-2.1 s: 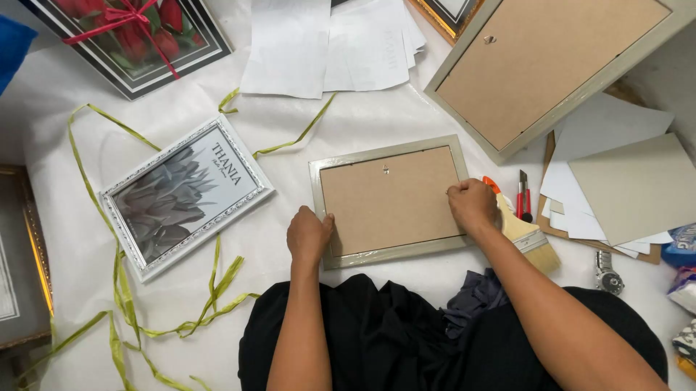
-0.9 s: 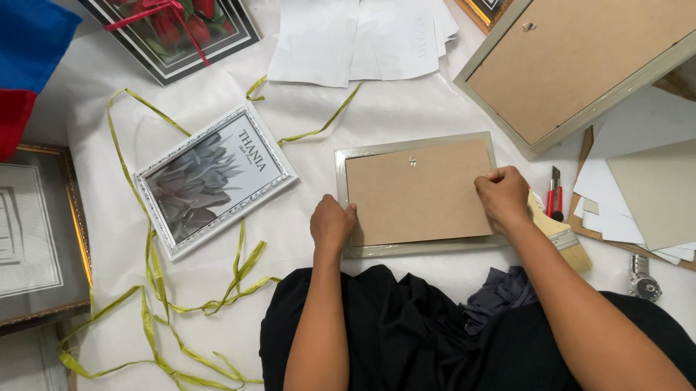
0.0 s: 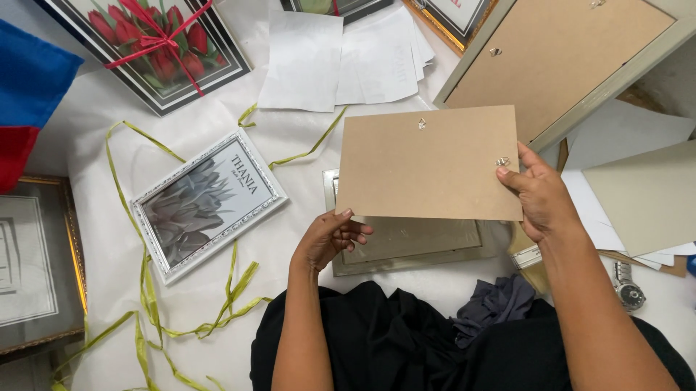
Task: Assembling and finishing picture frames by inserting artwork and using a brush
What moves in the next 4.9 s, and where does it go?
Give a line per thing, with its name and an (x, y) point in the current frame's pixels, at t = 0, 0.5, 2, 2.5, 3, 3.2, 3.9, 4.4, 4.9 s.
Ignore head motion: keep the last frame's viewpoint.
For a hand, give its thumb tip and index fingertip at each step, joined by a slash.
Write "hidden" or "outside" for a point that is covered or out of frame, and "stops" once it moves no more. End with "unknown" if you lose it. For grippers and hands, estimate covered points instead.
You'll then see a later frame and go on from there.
brown backing board: (428, 165) (344, 114) (344, 95) stops
clear plastic film: (413, 239) (413, 239) (393, 202) (395, 206) (398, 203) (397, 199) (398, 191) (394, 164) (395, 133)
left hand: (350, 209)/(356, 219) (313, 176)/(318, 173) (356, 202)/(344, 190) (359, 204)/(351, 193) (363, 206)/(341, 191) (375, 239)/(363, 233) (369, 197)/(362, 198) (364, 201)/(345, 178) (399, 183)/(373, 153)
right hand: (503, 173)/(510, 146) (466, 181)/(467, 175) (442, 201)/(435, 187) (444, 204)/(441, 186) (439, 220)/(452, 189) (435, 230)/(445, 220) (433, 190)/(437, 191) (445, 205)/(454, 181) (429, 224)/(433, 198)

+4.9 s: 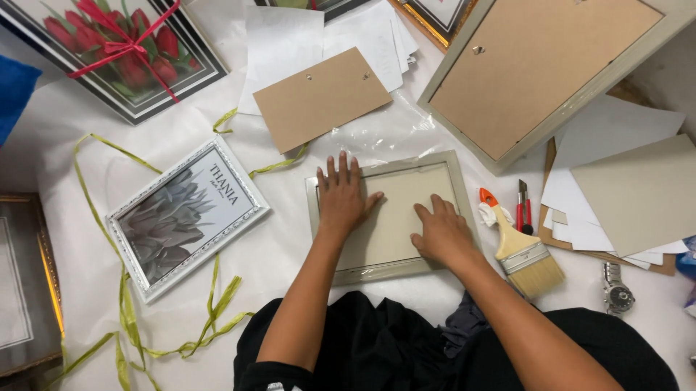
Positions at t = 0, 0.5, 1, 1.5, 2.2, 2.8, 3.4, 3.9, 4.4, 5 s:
left hand: (382, 194)/(353, 162) (345, 201)/(321, 185) (343, 228)/(304, 216) (345, 228)/(310, 215) (349, 235)/(310, 216) (350, 234)/(311, 216) (346, 232)/(308, 216) (352, 235)/(311, 215) stops
right hand: (415, 236)/(419, 207) (414, 238)/(426, 207) (398, 264)/(433, 217) (396, 261)/(433, 209) (395, 260)/(438, 213) (394, 259)/(436, 212) (392, 257)/(430, 209) (395, 258)/(435, 210) (398, 250)/(433, 202) (439, 218)/(446, 209)

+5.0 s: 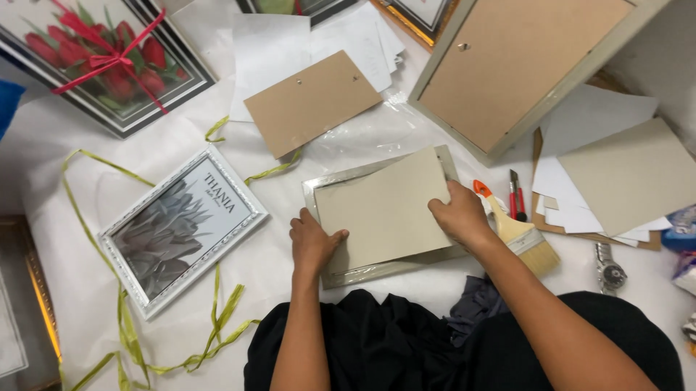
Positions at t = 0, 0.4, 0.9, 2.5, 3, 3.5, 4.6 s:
long beige card sheet: (384, 212) (394, 224) (396, 249) (401, 233) (404, 234) (403, 237) (393, 223)
left hand: (346, 232)/(305, 214) (337, 218)/(305, 219) (319, 254)/(307, 235) (343, 267)/(336, 245) (343, 264)/(337, 244) (345, 264)/(339, 248) (333, 252)/(331, 233)
right hand: (432, 205)/(439, 196) (450, 208)/(443, 204) (471, 234)/(463, 214) unknown

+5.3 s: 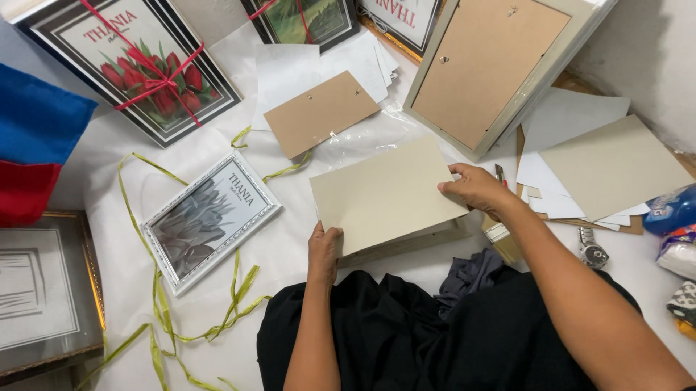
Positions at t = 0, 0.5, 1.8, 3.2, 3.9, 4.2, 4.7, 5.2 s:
long beige card sheet: (386, 197) (539, 162) (556, 231) stops
paintbrush with orange-tipped handle: (498, 232) (498, 232) (495, 194) (385, 217) (347, 202) (430, 162) (368, 199) (523, 166)
left hand: (339, 230)/(335, 218) (348, 239)/(350, 233) (317, 214)/(305, 213) (325, 212)/(316, 215) (312, 204)/(320, 215) (325, 203)/(326, 215) (315, 200)/(323, 212) (324, 202)/(325, 213)
right hand: (445, 185)/(445, 173) (602, 214)/(601, 199) (488, 200)/(500, 193) (392, 212)/(389, 210) (357, 195)/(354, 190) (435, 155)/(437, 156) (372, 192)/(372, 187) (501, 182)/(493, 168)

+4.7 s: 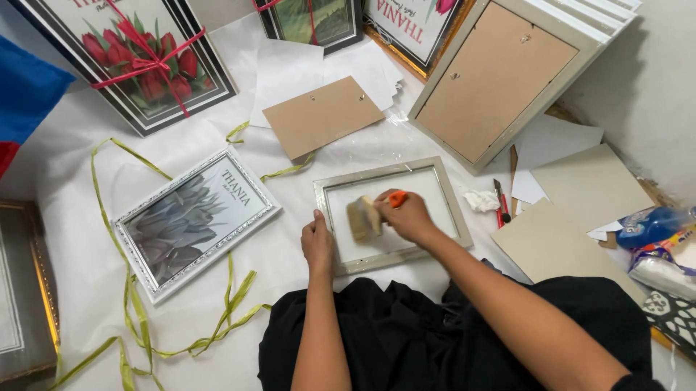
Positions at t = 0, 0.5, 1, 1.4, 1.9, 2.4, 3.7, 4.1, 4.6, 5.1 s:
long beige card sheet: (557, 248) (557, 248) (557, 248) (557, 248) (580, 265) (592, 268) stops
shorter beige card sheet: (590, 186) (590, 186) (590, 186) (590, 186) (590, 186) (593, 192) (365, 257) (398, 236) (414, 225) (399, 222)
paintbrush with orange-tipped handle: (373, 213) (525, 193) (513, 194) (520, 198) stops
left hand: (318, 211)/(321, 224) (326, 214)/(323, 225) (329, 216)/(323, 227) (329, 215)/(323, 225) (330, 215)/(323, 226) (325, 220)/(318, 230) (315, 213)/(336, 218) (341, 239)/(338, 231) (354, 234)/(340, 219) (353, 241)/(331, 220)
right hand: (378, 206)/(376, 201) (501, 205)/(494, 191) (493, 219)/(494, 198) (500, 269)/(520, 222) (516, 256)/(524, 257) (563, 227)/(577, 226) (424, 251)/(412, 247) (446, 211)/(427, 208) (450, 226)/(442, 211) (435, 243)/(431, 216)

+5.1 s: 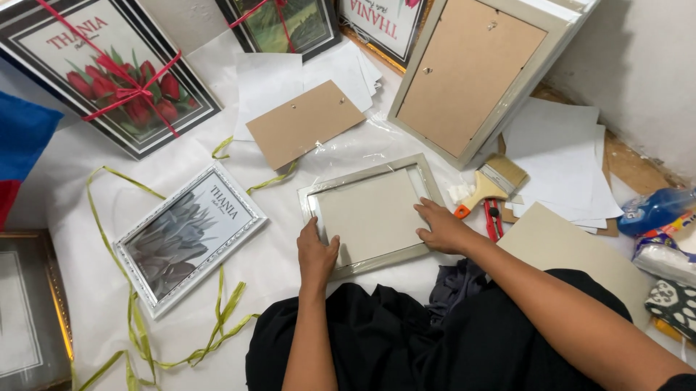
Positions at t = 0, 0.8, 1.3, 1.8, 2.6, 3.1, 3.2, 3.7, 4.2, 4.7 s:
white frame with red tulip print and brown back: (470, 76) (470, 76) (470, 76) (477, 75) (393, 161) (443, 93) (469, 85) (480, 74) (473, 68) (473, 68)
left hand: (338, 238)/(316, 219) (338, 244)/(310, 226) (338, 239)/(309, 224) (329, 229)/(300, 225) (322, 225)/(296, 227) (323, 223)/(298, 225) (323, 222)/(297, 224) (326, 221)/(301, 222) (333, 219)/(305, 215) (334, 214)/(303, 212)
right hand: (420, 233)/(417, 207) (436, 226)/(436, 203) (450, 193)/(459, 183) (534, 60)/(581, 17) (404, 216)/(391, 203) (486, 94)/(501, 80) (534, 61)/(546, 48) (555, 44)/(567, 36) (405, 123)/(410, 108) (374, 151)/(389, 120)

